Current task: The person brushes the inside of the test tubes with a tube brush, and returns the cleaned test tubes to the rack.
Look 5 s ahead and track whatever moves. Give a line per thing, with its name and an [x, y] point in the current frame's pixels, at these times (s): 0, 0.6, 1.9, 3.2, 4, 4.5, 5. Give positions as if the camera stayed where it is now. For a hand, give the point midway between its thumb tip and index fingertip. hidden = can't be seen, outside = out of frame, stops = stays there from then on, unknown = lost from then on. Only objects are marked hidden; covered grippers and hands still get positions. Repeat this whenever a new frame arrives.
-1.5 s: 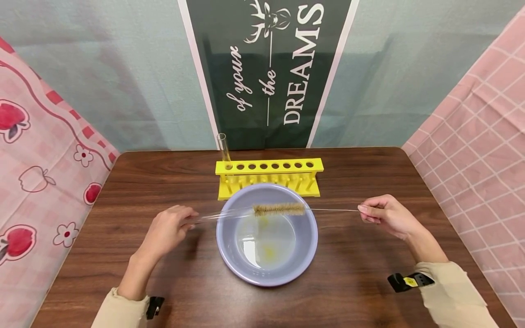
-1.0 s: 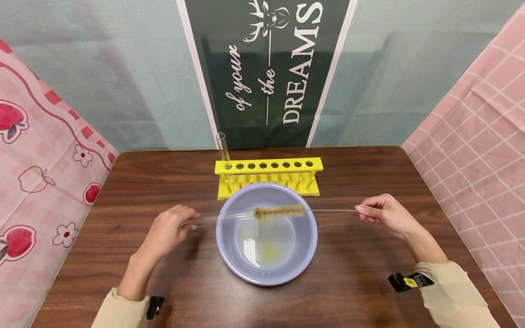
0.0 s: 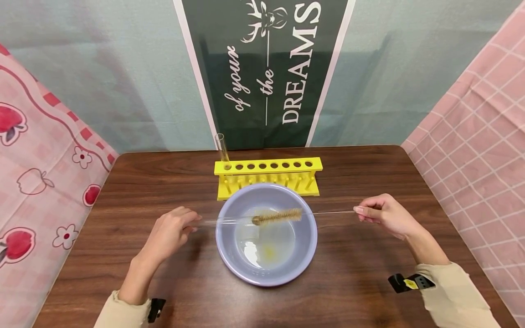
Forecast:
clear glass test tube: [220, 222] [232, 216] [250, 213] [251, 215] [250, 214] [251, 209] [252, 208]
wire-handled bristle tube brush: [299, 214] [282, 210] [258, 212] [259, 214] [259, 213] [259, 209] [257, 208]
left hand: [200, 225] [210, 220] [231, 218] [230, 220] [231, 216] [229, 211] [229, 211]
right hand: [364, 217] [344, 216] [308, 215] [309, 217] [310, 214] [310, 213] [307, 210]

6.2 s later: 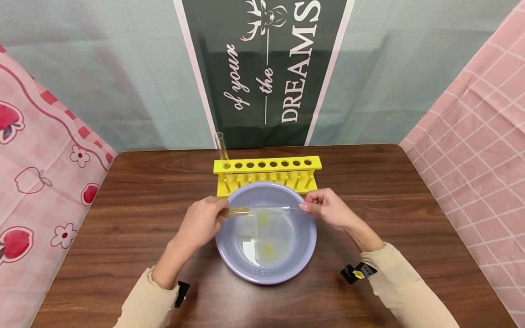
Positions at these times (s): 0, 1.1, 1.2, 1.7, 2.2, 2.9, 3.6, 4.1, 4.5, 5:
clear glass test tube: [249, 210] [231, 210] [232, 210] [231, 214] [229, 218] [228, 208] [227, 211] [226, 213] [226, 213] [211, 211]
wire-handled bristle tube brush: [258, 210] [273, 206] [274, 206] [274, 209] [276, 211] [276, 205] [283, 204] [287, 205] [292, 207] [316, 205]
left hand: [228, 217] [206, 213] [204, 216] [206, 220] [206, 226] [201, 213] [201, 216] [202, 219] [200, 219] [188, 221]
right hand: [310, 212] [336, 207] [338, 209] [335, 208] [338, 210] [339, 211] [346, 204] [352, 207] [359, 209] [386, 210]

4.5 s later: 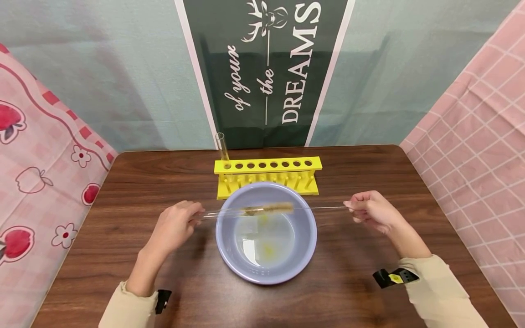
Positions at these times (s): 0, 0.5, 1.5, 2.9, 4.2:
clear glass test tube: [226, 213] [212, 211] [221, 176] [248, 136] [249, 153]
wire-handled bristle tube brush: [292, 208] [317, 206] [295, 219] [283, 227] [281, 227]
left hand: [200, 219] [189, 221] [210, 197] [253, 154] [251, 167]
right hand: [359, 210] [387, 211] [360, 218] [343, 224] [339, 226]

